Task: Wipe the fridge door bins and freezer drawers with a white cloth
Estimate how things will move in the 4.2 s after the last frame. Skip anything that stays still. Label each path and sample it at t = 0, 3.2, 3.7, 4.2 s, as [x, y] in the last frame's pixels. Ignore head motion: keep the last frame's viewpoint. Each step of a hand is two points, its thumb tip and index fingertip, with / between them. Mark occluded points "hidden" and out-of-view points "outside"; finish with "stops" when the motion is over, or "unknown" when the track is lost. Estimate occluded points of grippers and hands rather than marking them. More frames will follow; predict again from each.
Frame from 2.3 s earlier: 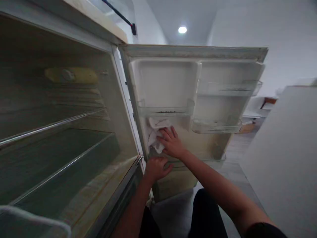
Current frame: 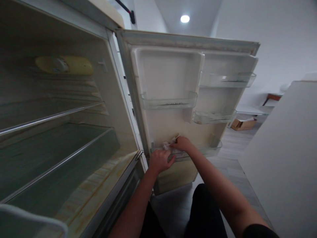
white cloth: [168, 145] hidden [150, 163] [157, 159]
white fridge door with clear bins: [188, 99] [196, 101] [195, 102] [194, 99]
left hand: [174, 156]/[169, 156] [158, 170]/[151, 157] [138, 168]/[135, 161] [160, 162]/[156, 150]

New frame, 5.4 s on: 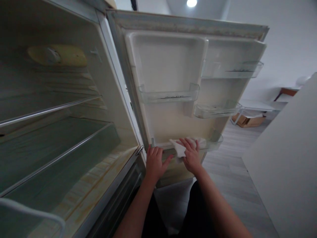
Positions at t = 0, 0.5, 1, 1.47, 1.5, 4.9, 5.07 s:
white cloth: [182, 147] [209, 146] [219, 147] [167, 157] [165, 158] hidden hidden
white fridge door with clear bins: [188, 91] [185, 92] [184, 91] [190, 92] [191, 92] outside outside
right hand: [182, 154]/[177, 145] [194, 152]/[207, 143] [223, 141]/[216, 141] [175, 156]/[161, 155] [171, 157]/[156, 157] unknown

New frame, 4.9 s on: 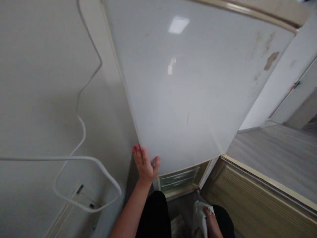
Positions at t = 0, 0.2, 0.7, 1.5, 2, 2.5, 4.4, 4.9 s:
white cloth: hidden hidden hidden [203, 209] [217, 221] [229, 222] [194, 173] [170, 179]
white fridge door with clear bins: [188, 83] [183, 84] [179, 103] [183, 112] stops
white freezer drawer: [178, 176] [178, 176] [178, 176] [178, 176] [178, 176] [185, 170] [189, 186] [191, 185]
left hand: [158, 157]/[143, 149] [157, 157]/[145, 146] [160, 156]/[150, 147] [171, 189]/[160, 177] [181, 179]/[177, 176] [182, 165]/[183, 164] [189, 212]/[183, 209] [187, 211]/[182, 210]

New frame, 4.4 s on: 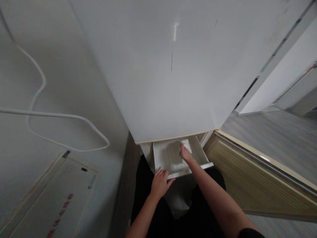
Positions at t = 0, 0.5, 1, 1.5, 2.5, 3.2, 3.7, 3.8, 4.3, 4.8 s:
white cloth: [184, 147] [161, 153] [161, 155] [161, 157] [176, 153] [166, 156] [167, 156] [167, 157] [176, 150] [178, 154]
right hand: [178, 146]/[177, 151] [160, 155]/[159, 147] unknown

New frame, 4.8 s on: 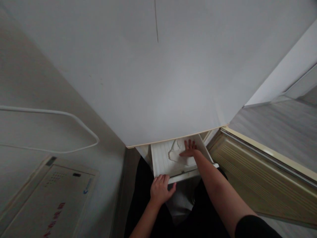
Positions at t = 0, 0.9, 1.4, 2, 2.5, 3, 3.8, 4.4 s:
white cloth: [179, 152] [178, 155] [179, 156] [177, 157] [159, 151] [162, 153] [166, 155] [178, 152]
right hand: [179, 155]/[186, 141] [179, 164]/[186, 144] [179, 165]/[187, 144] [176, 165]/[184, 143] [159, 159]/[157, 144] unknown

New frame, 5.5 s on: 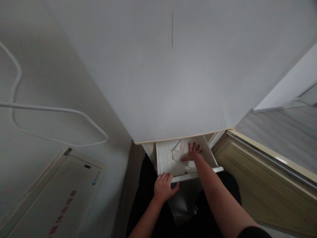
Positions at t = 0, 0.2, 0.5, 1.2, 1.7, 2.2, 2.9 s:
white cloth: [181, 153] [174, 154] [168, 155] [183, 149] [166, 157] [182, 150] [167, 155]
right hand: [181, 160]/[190, 142] [173, 164]/[182, 143] [165, 167]/[172, 144] [183, 156]/[191, 141] [164, 171]/[163, 152] [182, 157]/[188, 140] [166, 170]/[166, 149]

